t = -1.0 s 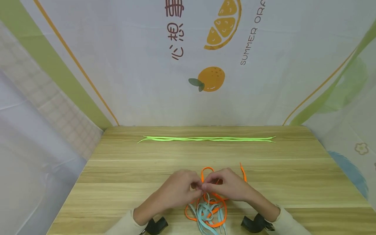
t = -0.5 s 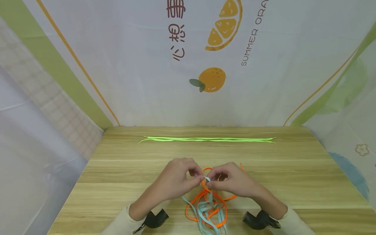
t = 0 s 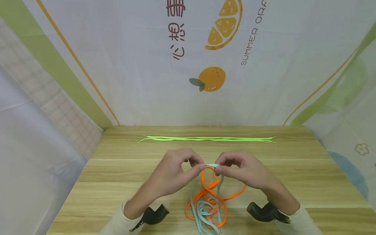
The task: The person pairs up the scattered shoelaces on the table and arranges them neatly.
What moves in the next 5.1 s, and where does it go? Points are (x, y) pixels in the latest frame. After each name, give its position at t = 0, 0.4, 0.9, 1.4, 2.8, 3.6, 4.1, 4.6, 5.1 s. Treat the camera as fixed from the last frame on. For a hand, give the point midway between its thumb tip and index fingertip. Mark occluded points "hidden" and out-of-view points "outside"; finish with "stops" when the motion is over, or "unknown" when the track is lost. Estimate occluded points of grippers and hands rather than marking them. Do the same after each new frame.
light blue shoelace: (210, 166) (207, 158) (197, 148) (197, 143) (207, 140) (218, 136) (221, 136) (220, 139) (217, 145)
left hand: (201, 168) (193, 161) (176, 150) (169, 147) (168, 148) (156, 141) (151, 140) (144, 139) (143, 143)
right hand: (214, 173) (224, 163) (236, 150) (252, 144) (277, 130) (289, 130) (295, 134) (292, 139) (287, 145)

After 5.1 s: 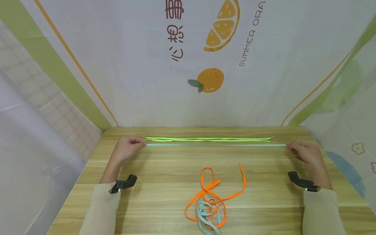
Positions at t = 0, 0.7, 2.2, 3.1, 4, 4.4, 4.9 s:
light blue shoelace: (216, 146) (214, 152) stops
left hand: (143, 144) (143, 149) (143, 152) (139, 146) (165, 149) (189, 171) (208, 204)
right hand: (285, 145) (282, 151) (278, 152) (285, 148) (257, 141) (234, 157) (218, 175)

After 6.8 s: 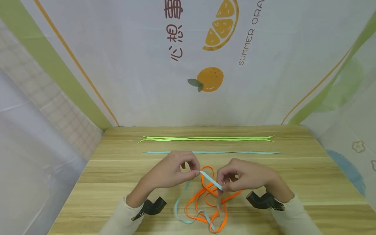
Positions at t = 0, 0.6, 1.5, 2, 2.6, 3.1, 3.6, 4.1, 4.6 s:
light blue shoelace: (209, 179) (203, 165) (206, 153) (216, 149) (218, 147) (218, 147) (217, 149) (214, 153) (212, 154)
left hand: (196, 174) (184, 165) (170, 155) (163, 151) (153, 147) (145, 145) (142, 148) (140, 153) (140, 155)
right hand: (221, 189) (243, 173) (268, 154) (275, 150) (281, 147) (287, 146) (289, 148) (287, 153) (282, 155)

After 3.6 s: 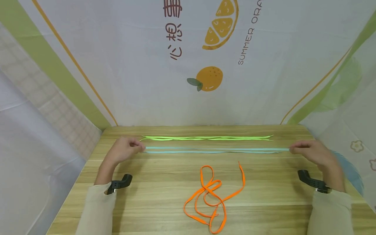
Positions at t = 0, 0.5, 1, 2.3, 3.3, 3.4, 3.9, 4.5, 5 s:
light blue shoelace: (216, 149) (214, 152) (211, 154) stops
left hand: (141, 148) (139, 153) (139, 155) (140, 156) (140, 149) (143, 147) (169, 151) (203, 186) (208, 195)
right hand: (288, 148) (286, 153) (282, 154) (277, 154) (280, 147) (278, 145) (251, 146) (217, 185) (218, 199)

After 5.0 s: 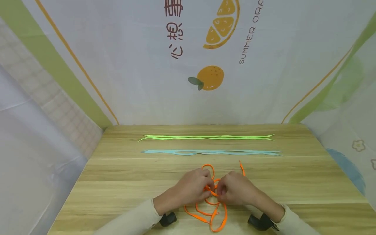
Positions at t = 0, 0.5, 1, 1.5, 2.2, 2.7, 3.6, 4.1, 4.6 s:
orange shoelace: (214, 193) (217, 192) (218, 191) (218, 183) (217, 172) (217, 167) (214, 158) (214, 162) (215, 169)
left hand: (209, 193) (205, 195) (189, 196) (172, 188) (147, 175) (139, 167) (138, 159) (140, 164) (137, 170)
right hand: (219, 198) (225, 195) (241, 191) (260, 184) (283, 174) (292, 169) (282, 159) (285, 163) (289, 170)

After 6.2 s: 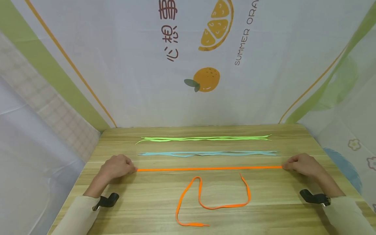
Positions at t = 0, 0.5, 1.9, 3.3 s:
left hand: (131, 172) (132, 170) (171, 202) (153, 196)
right hand: (283, 166) (279, 166) (247, 177) (261, 177)

